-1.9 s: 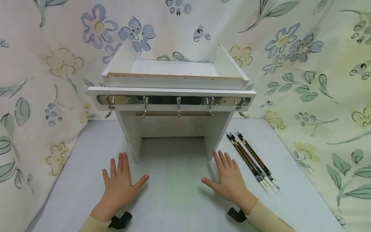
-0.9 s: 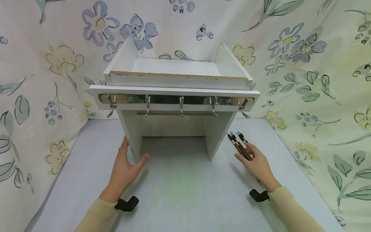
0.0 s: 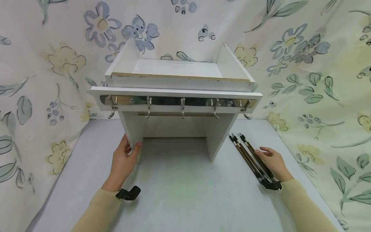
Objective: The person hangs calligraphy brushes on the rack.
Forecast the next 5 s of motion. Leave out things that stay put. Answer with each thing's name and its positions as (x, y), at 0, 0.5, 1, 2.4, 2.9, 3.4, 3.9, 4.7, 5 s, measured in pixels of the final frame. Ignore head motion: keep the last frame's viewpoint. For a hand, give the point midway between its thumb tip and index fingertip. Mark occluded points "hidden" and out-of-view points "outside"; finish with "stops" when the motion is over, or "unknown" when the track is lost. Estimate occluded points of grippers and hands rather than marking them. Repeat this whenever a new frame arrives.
brown calligraphy brush: (259, 161) (259, 161) (258, 160) (262, 147) (260, 139) (255, 144) (253, 145) stops
right hand: (259, 150) (259, 151) (257, 153) (261, 141) (260, 142) (254, 146) (252, 146) (255, 147) (255, 147)

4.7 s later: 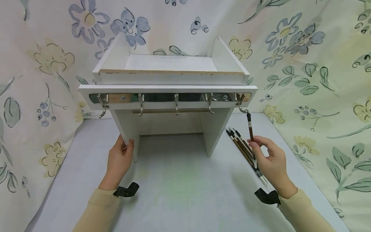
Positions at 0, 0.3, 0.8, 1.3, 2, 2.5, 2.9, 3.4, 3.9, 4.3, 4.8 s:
brown calligraphy brush: (252, 142) (252, 141) (252, 141) (251, 141) (239, 139) (231, 136) (227, 136) stops
right hand: (251, 141) (252, 142) (253, 142) (252, 142) (238, 143) (229, 141) (230, 140) (239, 139) (249, 142) (251, 145) (251, 146)

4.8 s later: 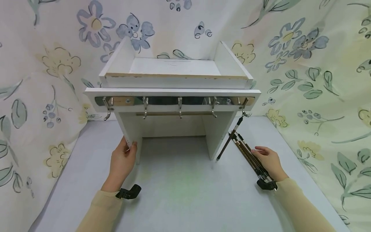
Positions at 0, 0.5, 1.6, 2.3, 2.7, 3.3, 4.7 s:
brown calligraphy brush: (256, 160) (256, 159) (266, 150) (269, 140) (264, 139) (250, 142) (229, 145)
right hand: (254, 150) (253, 151) (265, 143) (270, 132) (266, 134) (251, 140) (228, 147)

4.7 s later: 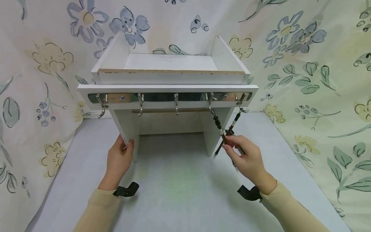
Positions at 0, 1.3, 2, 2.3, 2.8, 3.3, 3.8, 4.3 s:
brown calligraphy brush: (226, 142) (219, 143) (204, 141) (204, 141) (204, 139) stops
right hand: (225, 144) (218, 146) (201, 145) (201, 144) (204, 143) (221, 145) (238, 140) (244, 141)

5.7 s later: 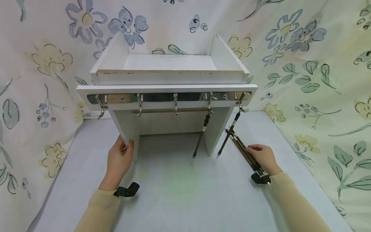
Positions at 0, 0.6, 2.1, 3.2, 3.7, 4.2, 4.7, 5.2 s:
brown calligraphy brush: (250, 157) (249, 156) (258, 135) (248, 135) (229, 138) (217, 139) (207, 141) (198, 140)
right hand: (247, 148) (246, 149) (258, 131) (248, 137) (230, 140) (218, 144) (208, 146) (202, 148)

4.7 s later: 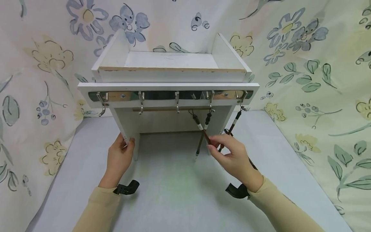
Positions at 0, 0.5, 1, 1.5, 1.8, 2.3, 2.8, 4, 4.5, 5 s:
brown calligraphy brush: (208, 140) (200, 138) (200, 139) (196, 140) (190, 141) (181, 142) (180, 141) (176, 138) stops
right hand: (209, 145) (203, 146) (201, 145) (197, 147) (190, 149) (179, 148) (177, 146) (215, 147) (231, 146) (241, 140)

